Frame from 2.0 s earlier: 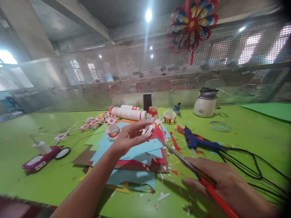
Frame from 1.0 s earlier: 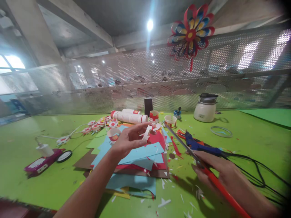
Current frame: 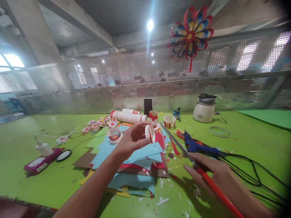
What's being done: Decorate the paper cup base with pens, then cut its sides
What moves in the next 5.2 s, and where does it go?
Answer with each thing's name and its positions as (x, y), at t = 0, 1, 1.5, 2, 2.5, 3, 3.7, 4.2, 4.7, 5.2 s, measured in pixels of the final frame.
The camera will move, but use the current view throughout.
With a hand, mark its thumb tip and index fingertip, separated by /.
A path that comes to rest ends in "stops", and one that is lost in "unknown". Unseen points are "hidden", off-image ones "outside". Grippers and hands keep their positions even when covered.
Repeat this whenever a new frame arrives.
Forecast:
white paper cup base: (150, 134) (154, 138) (151, 138) (152, 138) (161, 143) (168, 153) (167, 150) (169, 154) (168, 157) (158, 141)
large scissors with red and yellow handles: (198, 168) (197, 161) (192, 160) (187, 143) (184, 145) (190, 149) (193, 150) (194, 152) (192, 153) (197, 149)
left hand: (151, 142)/(151, 125) (160, 145)/(154, 124) (156, 142)/(153, 131) (156, 142)/(153, 130) (164, 152)/(163, 133) (167, 170)/(170, 142) (169, 164)/(165, 131) (155, 135)/(164, 137) (163, 147)/(176, 151) (153, 140)/(163, 133)
right hand: (187, 165)/(181, 159) (184, 159)/(181, 154) (181, 160)/(178, 154) (174, 142)/(173, 138) (173, 144)/(173, 151) (176, 151)/(168, 140) (178, 150)/(174, 140) (178, 154)/(174, 142) (176, 157)/(170, 143) (182, 148)/(179, 142)

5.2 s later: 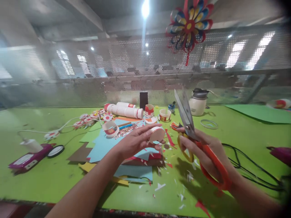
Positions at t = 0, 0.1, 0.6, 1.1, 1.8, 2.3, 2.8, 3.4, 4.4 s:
white paper cup base: (157, 134) (153, 130) (142, 122) (144, 123) (145, 123) (144, 122) (144, 122) (145, 123) (145, 125)
large scissors with red and yellow handles: (194, 140) (192, 143) (183, 153) (182, 154) stops
left hand: (153, 133)/(162, 126) (149, 129)/(157, 121) (137, 118)/(145, 115) (139, 120)/(147, 116) (143, 122)/(149, 115) (143, 122)/(148, 115) (143, 122)/(148, 115) stops
right hand: (181, 140)/(177, 134) (180, 144)/(175, 140) (172, 156)/(173, 160) (171, 156)/(173, 160) (170, 158)/(169, 158) (170, 157)/(166, 151) (171, 158)/(166, 153) (170, 158)/(166, 155) (171, 157)/(168, 157)

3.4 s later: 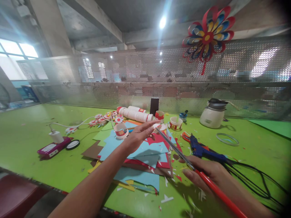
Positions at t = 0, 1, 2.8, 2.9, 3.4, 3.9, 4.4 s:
left hand: (154, 128)/(160, 122) (155, 129)/(161, 124) (153, 134)/(157, 117) stops

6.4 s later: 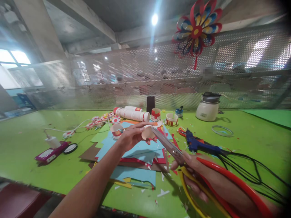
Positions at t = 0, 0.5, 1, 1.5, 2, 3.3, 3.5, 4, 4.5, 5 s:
white paper cup base: (148, 132) (147, 132) (147, 132) (147, 131) (144, 125) (148, 125) stops
left hand: (145, 130)/(154, 126) (145, 131)/(153, 126) (145, 131)/(153, 125) (145, 131)/(152, 123) (145, 130)/(149, 119) (153, 133)/(148, 119) stops

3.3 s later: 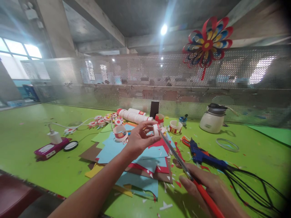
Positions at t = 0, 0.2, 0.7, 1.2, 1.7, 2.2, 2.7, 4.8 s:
left hand: (161, 139)/(156, 124) (161, 139)/(155, 124) (162, 139)/(155, 124) (162, 138)/(155, 125) (162, 139)/(156, 125) (161, 139)/(155, 125) (162, 139)/(156, 125) (146, 123)/(157, 125)
right hand: (180, 177)/(172, 173) (180, 177)/(173, 173) (180, 177)/(174, 164) (179, 175)/(172, 168) (178, 174)/(172, 165) (177, 174)/(172, 167) (177, 172)/(171, 166) (186, 185)/(172, 176)

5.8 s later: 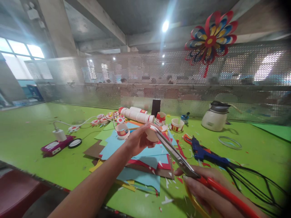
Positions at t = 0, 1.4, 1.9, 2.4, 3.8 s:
large scissors with red and yellow handles: (194, 175) hidden (198, 173) (201, 170) hidden
left hand: (151, 122)/(160, 132) (155, 123)/(157, 132) (156, 125)/(157, 132) (151, 123)/(156, 127) (151, 125)/(160, 123)

